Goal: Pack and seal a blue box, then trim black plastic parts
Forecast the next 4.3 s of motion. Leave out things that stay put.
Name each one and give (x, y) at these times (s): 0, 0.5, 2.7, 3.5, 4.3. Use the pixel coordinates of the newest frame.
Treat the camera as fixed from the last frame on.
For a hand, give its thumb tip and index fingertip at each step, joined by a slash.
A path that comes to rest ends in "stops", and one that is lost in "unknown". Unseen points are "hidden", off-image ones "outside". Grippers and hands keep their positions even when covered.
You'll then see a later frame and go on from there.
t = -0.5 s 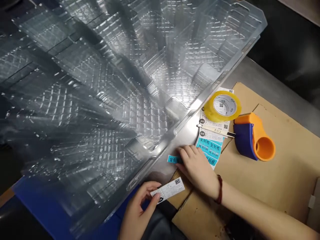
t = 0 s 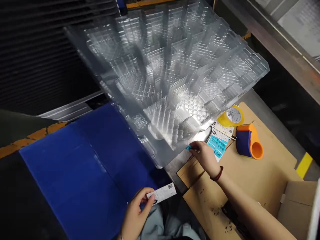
white printed label with QR code: (162, 194) (139, 223) (151, 188) (157, 191) hidden
left hand: (158, 193)/(157, 197) (132, 229)/(133, 224) (149, 193)/(146, 192) (149, 196)/(145, 195) (152, 198)/(148, 193)
right hand: (193, 149)/(190, 148) (188, 185)/(189, 191) (162, 192)/(159, 191) (155, 196)/(156, 197) (157, 185)/(155, 185)

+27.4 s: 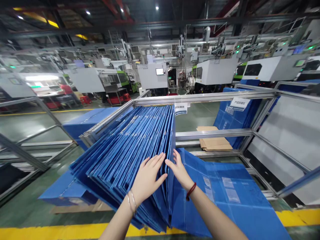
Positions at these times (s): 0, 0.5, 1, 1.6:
right hand: (165, 158)/(172, 148) (172, 159)/(173, 149) (160, 174)/(169, 156) (162, 182)/(170, 160)

